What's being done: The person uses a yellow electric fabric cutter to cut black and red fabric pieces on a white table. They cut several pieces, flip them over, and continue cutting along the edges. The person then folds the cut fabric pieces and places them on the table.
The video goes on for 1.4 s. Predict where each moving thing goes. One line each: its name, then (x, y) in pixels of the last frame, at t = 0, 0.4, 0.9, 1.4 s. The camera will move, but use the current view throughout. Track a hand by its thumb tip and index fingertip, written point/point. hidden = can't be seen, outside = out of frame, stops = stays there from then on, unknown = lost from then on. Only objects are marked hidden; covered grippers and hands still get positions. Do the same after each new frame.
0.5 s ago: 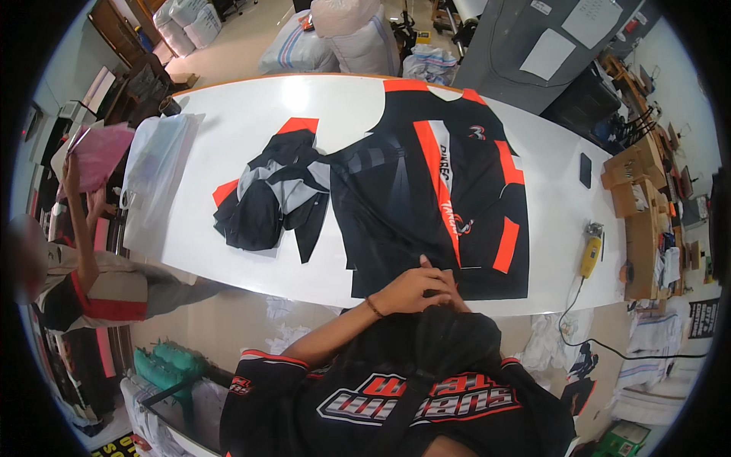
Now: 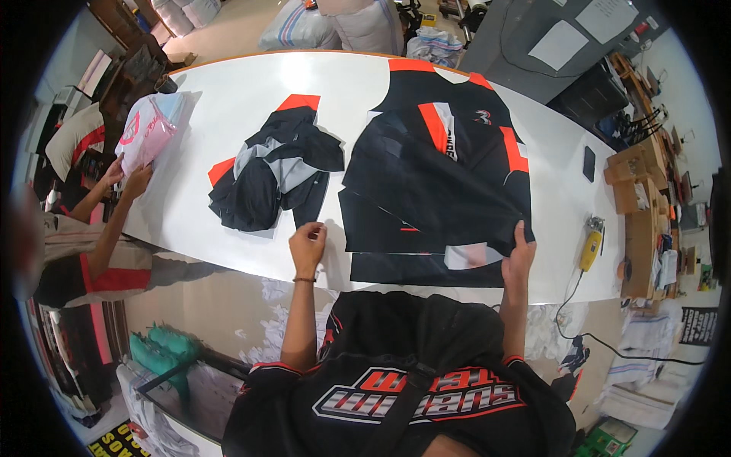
black jersey panel with orange and white stripe: (440, 183) (461, 192) (486, 211) (498, 218)
left hand: (323, 228)/(320, 226) (328, 223)/(323, 220) (344, 213)/(338, 208) (367, 192)/(352, 177)
right hand: (521, 222)/(515, 217) (566, 235)/(558, 229) (577, 247)/(570, 243) (590, 250)/(585, 239)

